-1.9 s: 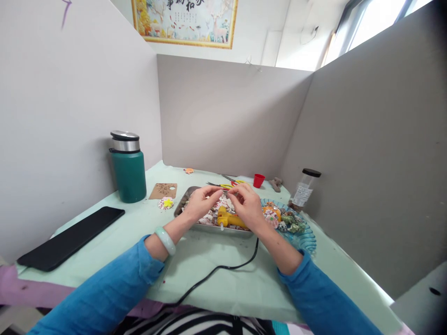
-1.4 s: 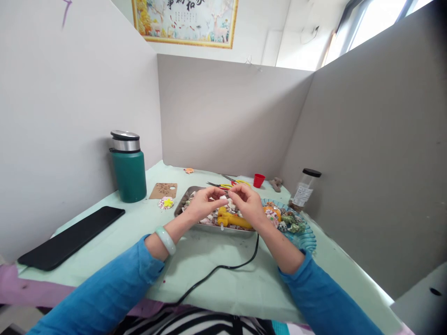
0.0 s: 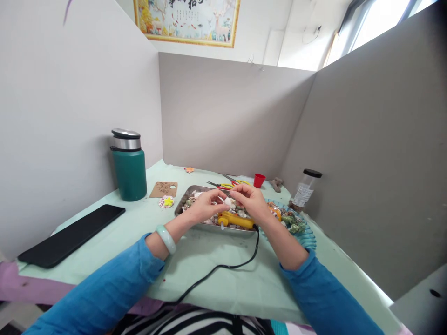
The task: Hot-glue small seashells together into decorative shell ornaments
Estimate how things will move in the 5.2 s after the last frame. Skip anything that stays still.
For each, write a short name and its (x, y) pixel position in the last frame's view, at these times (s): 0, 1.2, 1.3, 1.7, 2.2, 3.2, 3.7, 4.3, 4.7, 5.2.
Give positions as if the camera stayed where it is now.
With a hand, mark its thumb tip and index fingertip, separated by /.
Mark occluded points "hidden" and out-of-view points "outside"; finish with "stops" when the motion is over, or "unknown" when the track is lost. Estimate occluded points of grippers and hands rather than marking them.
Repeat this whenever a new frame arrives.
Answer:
left hand: (230, 207)/(227, 202) (227, 202)/(224, 197) (226, 201)/(224, 195) (227, 200)/(224, 190) (226, 197)/(229, 190) (226, 195)/(229, 188) (225, 196)/(226, 191) (225, 193)/(227, 189) (225, 195)/(229, 191) (227, 196)/(230, 197)

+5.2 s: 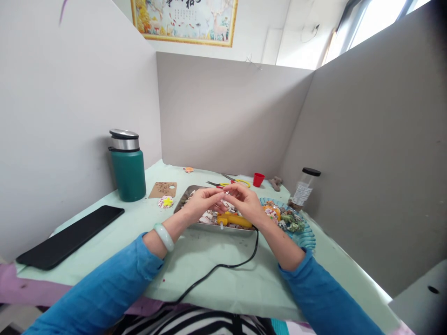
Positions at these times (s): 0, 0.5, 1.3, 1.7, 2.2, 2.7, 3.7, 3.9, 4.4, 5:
left hand: (225, 196)/(229, 197) (227, 200)/(230, 195) (225, 197)/(225, 194) (226, 197)/(225, 194) (226, 198)/(225, 195) (226, 198)/(225, 195) (226, 197)/(225, 194) (227, 197)/(225, 191) stops

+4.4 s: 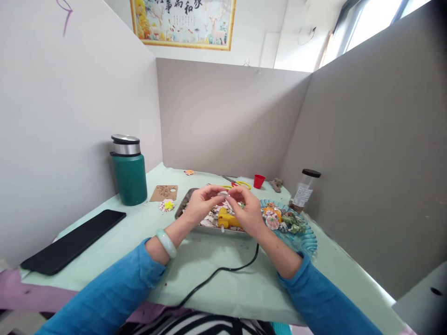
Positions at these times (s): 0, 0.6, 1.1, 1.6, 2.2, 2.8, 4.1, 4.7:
yellow hot glue gun: (230, 220) (230, 220) (230, 220) (230, 220) (230, 220) (234, 209) (233, 201) (232, 200)
small white seashell ornament: (223, 194) (224, 195) (224, 196) (223, 197) (217, 192) (209, 187) stops
left hand: (225, 198)/(225, 192) (225, 195)/(225, 192) (224, 197)/(226, 191) (223, 199)/(224, 193) (217, 194)/(215, 189) (211, 188)/(208, 186) stops
right hand: (229, 197)/(229, 195) (229, 199)/(228, 199) (228, 200)/(228, 199) (228, 201)/(227, 200) (225, 204)/(229, 204) (236, 210)/(234, 208) (225, 210)/(224, 208) (226, 211)/(225, 209)

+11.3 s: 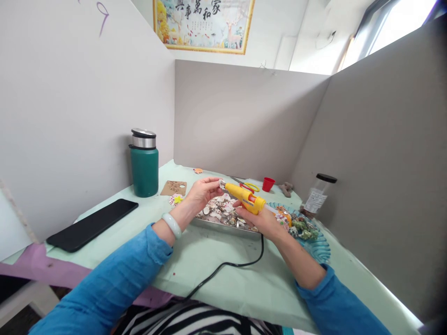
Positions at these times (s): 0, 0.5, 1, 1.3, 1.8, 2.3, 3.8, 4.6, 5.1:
yellow hot glue gun: (247, 196) (248, 197) (250, 197) (249, 198) (247, 197) (245, 199) (247, 198) (239, 217) (239, 217)
small white seashell ornament: (222, 184) (221, 184) (223, 185) (221, 184) (222, 185) (219, 182) (218, 182) (234, 196) (236, 198)
left hand: (222, 183)/(222, 181) (222, 183)/(222, 181) (223, 185)/(224, 182) (222, 183)/(222, 181) (222, 185)/(223, 182) (220, 182)/(220, 181) (220, 182)/(219, 181) (235, 194)/(235, 192) (238, 196)/(235, 192)
right hand: (236, 208)/(235, 207) (237, 209)/(235, 208) (238, 209)/(235, 206) (237, 210)/(235, 208) (236, 208)/(235, 207) (236, 211)/(233, 210) (238, 209)/(237, 208) (241, 199)/(237, 193) (241, 202)/(236, 196)

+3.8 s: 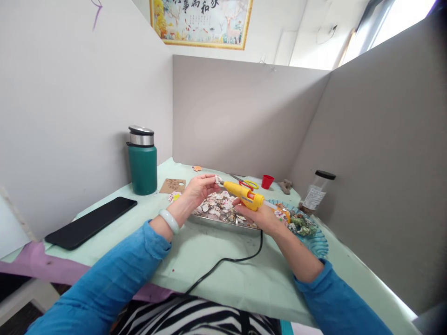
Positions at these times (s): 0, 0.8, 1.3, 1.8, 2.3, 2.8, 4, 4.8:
yellow hot glue gun: (246, 195) (238, 214) stops
small white seashell ornament: (217, 180) (233, 193) (235, 195) (235, 197) (236, 197) (237, 199) (237, 202) (238, 203)
left hand: (219, 179)/(218, 178) (234, 191)/(234, 189) (237, 193)/(234, 189) (237, 195)/(233, 192) (239, 195)/(235, 196) (237, 197)/(234, 198) (238, 201)/(234, 202) (237, 203)/(234, 204)
right hand: (237, 206)/(235, 205) (240, 196)/(236, 190) (240, 199)/(235, 193) (239, 201)/(235, 195) (238, 201)/(236, 195) (239, 203)/(238, 197) (237, 206)/(240, 201) (237, 207)/(240, 203)

